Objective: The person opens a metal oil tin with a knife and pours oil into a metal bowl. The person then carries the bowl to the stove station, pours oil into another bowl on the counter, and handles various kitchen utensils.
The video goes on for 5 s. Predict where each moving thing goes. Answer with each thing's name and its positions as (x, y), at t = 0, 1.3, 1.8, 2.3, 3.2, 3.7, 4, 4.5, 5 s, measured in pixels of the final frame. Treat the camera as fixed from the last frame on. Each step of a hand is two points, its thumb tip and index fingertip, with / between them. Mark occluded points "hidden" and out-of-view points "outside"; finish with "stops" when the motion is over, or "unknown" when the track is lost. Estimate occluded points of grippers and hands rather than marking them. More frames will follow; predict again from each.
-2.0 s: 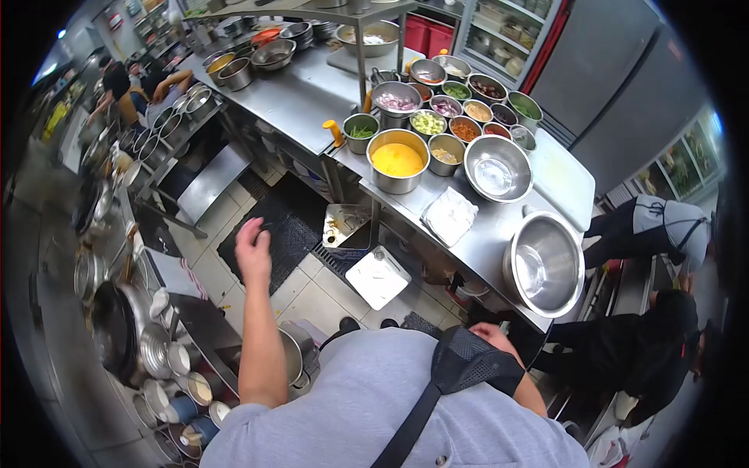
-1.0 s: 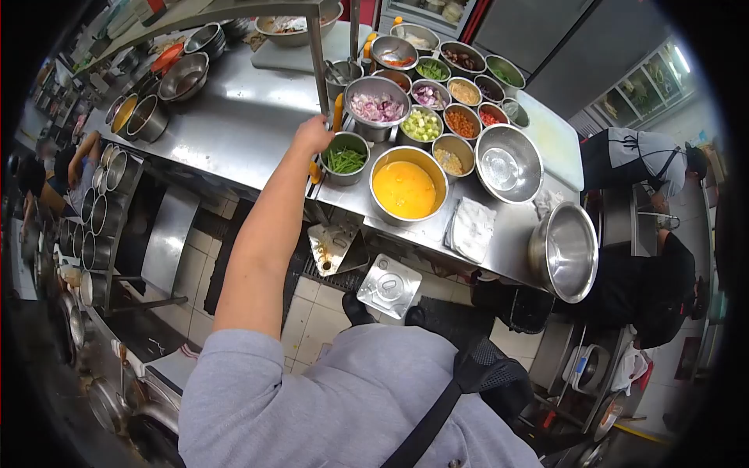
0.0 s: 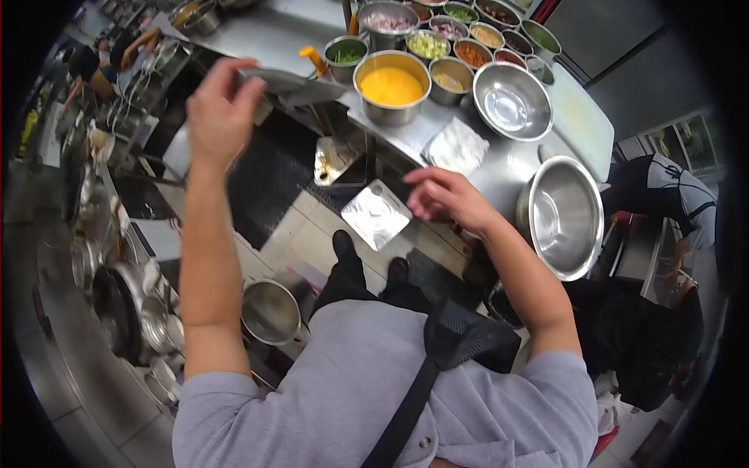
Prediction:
square blue and silver oil tin: (377, 215) (376, 213) (376, 216) (369, 247) (369, 267) stops
large kitchen knife: (272, 80) (443, 253) (437, 260) (428, 264) (422, 265) (415, 266) (385, 240) (368, 242) (378, 239)
small round tin cap: (376, 190) (376, 190) (377, 191) (373, 223) (374, 244) stops
left hand: (259, 77)/(254, 64) (381, 214)/(380, 213) (381, 217)/(377, 216) (376, 249)/(371, 251) (351, 264)/(335, 259) (346, 260)/(333, 250) (347, 276)/(345, 274) (364, 330)/(365, 328) (359, 336)/(365, 334)
right hand: (425, 180)/(409, 180) (451, 270)/(453, 266) (447, 277)/(448, 274) (440, 282)/(441, 278) (435, 282)/(436, 277) (429, 282)/(429, 276) (400, 255)/(402, 249) (386, 244)/(389, 238) (387, 241)/(395, 251)

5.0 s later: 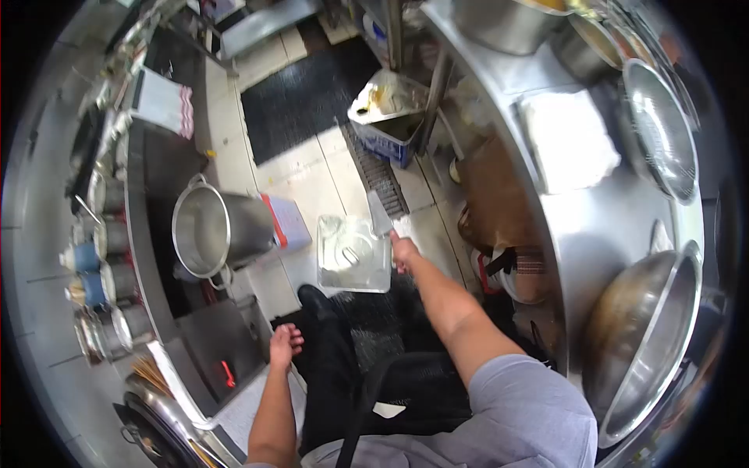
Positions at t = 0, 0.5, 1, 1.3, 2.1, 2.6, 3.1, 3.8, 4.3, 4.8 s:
square blue and silver oil tin: (353, 253) (353, 253) (351, 248) (342, 233) (337, 218) stops
large kitchen knife: (382, 218) (396, 231) (393, 236) (388, 235) (396, 230) (397, 233) (399, 236) (398, 255) (410, 297) (390, 361)
small round tin cap: (374, 225) (374, 225) (374, 226) (369, 223) (372, 219) (372, 219) (361, 223) (346, 227) (344, 232) (462, 353)
left hand: (285, 323)/(295, 325) (311, 314)/(314, 314) (327, 269)/(317, 277) (310, 241)/(296, 243) (280, 340)/(278, 324) (344, 258)/(345, 235) (388, 205)/(377, 181) (342, 212)/(334, 193) (340, 233)/(343, 222) (457, 357)/(482, 344)
right hand: (391, 227)/(395, 246) (417, 238)/(427, 243) (414, 244)/(425, 243) (403, 239)/(417, 240) (416, 239)/(426, 242) (412, 242)/(426, 245) (411, 239)/(423, 246) (411, 262)/(423, 266) (420, 314)/(427, 316) (404, 373)/(414, 373)

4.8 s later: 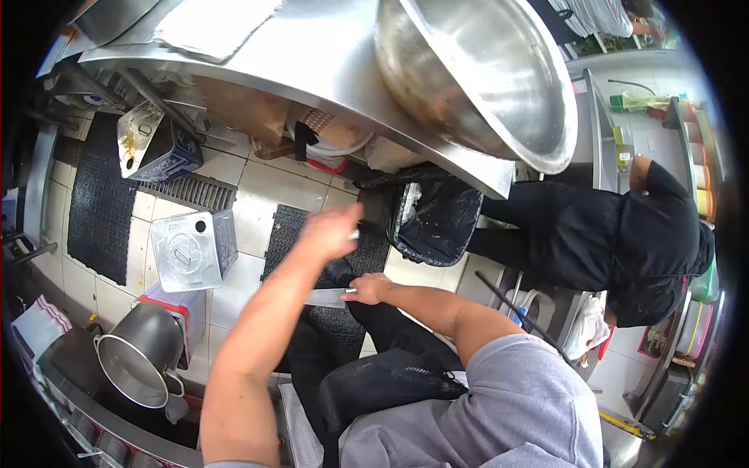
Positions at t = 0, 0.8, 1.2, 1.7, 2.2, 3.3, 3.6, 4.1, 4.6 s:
large kitchen knife: (325, 298) (196, 279) (97, 292) (185, 289) (193, 293) (187, 295) (175, 297) (185, 283) (156, 306)
left hand: (350, 241)/(356, 210) (262, 377)/(250, 372) (256, 387)/(247, 381) (245, 393)/(239, 389) (260, 388)/(256, 385) (267, 392)/(263, 389) (268, 393)/(264, 390) (266, 395)/(262, 392) (268, 406)/(264, 402)
right hand: (342, 295)/(355, 286) (227, 288)/(215, 272) (127, 304)/(114, 289) (208, 296)/(208, 291) (213, 324)/(211, 309) (216, 310)/(209, 297) (191, 303)/(192, 295) (205, 293)/(206, 282) (168, 309)/(171, 295)

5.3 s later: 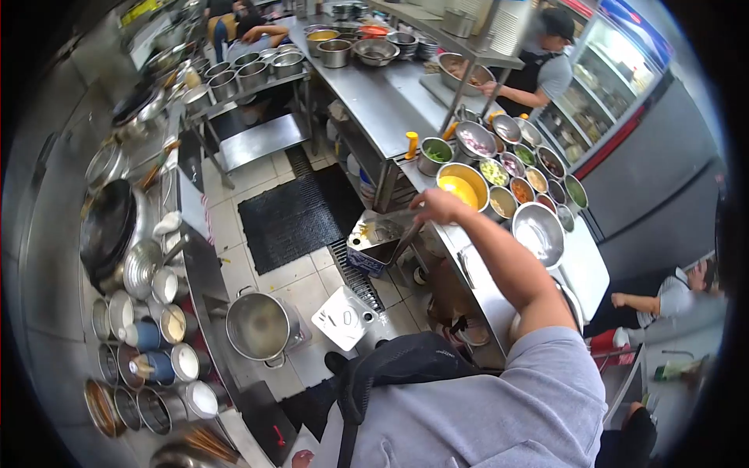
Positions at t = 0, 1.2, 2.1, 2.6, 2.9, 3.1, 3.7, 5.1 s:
large kitchen knife: (398, 219) (437, 121) hidden hidden hidden hidden hidden hidden
left hand: (306, 449)/(305, 444) (306, 417)/(301, 415) (274, 341)/(273, 335) unknown
right hand: (418, 220)/(415, 206) (436, 109)/(435, 105) (500, 245)/(491, 225) unknown

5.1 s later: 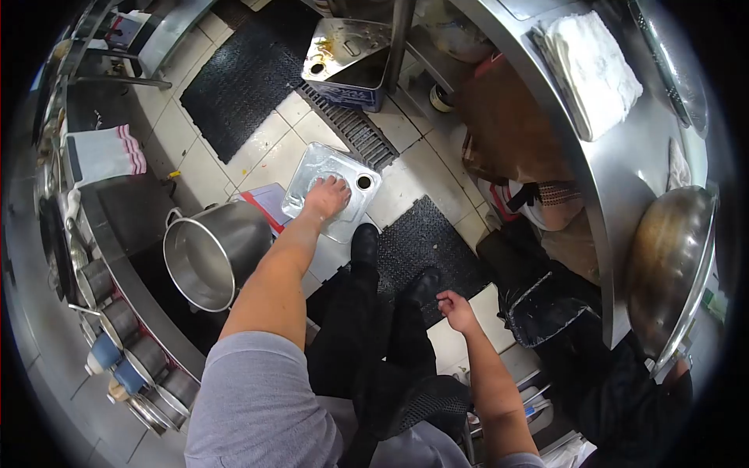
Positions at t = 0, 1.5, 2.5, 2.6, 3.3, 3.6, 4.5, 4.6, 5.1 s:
square blue and silver oil tin: (331, 192) (416, 291) (584, 444) (595, 439) (625, 435) (626, 436) (628, 441) stops
left hand: (342, 196)/(344, 192) (452, 328)/(427, 304) unknown
right hand: (442, 302)/(440, 298) (455, 368)/(447, 366) (526, 460)/(522, 444) (531, 463)/(527, 446) outside/(555, 466) outside outside stops

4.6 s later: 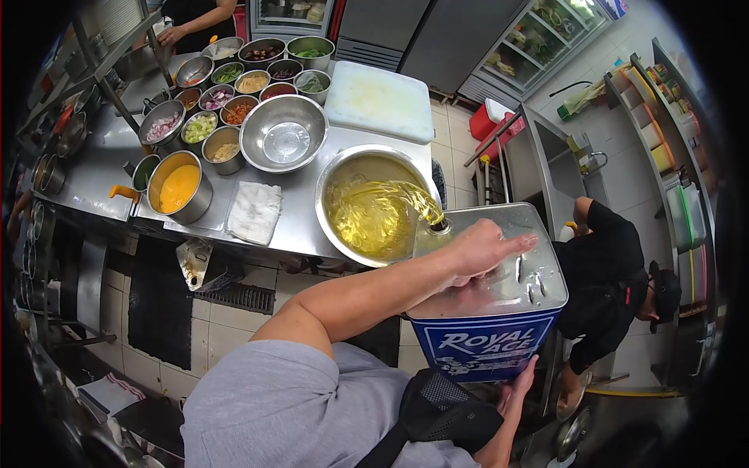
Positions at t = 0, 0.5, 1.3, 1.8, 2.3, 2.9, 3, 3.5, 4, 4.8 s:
left hand: (535, 237)/(495, 260) (530, 234)/(490, 260) (521, 221)/(483, 250) (515, 211)/(481, 243) (506, 207)/(484, 242) (494, 202)/(479, 234) (493, 200)/(480, 233) (489, 194)/(481, 228) (484, 191)/(480, 226) (478, 180)/(477, 216)
right hand: (538, 352)/(522, 347) (541, 353)/(522, 350) (554, 352)/(530, 352) (560, 350)/(538, 350) (560, 350)/(541, 348) (567, 352)/(553, 357) (567, 352)/(553, 356) (571, 350)/(555, 345) (575, 344)/(553, 344) (581, 343)/(564, 349)

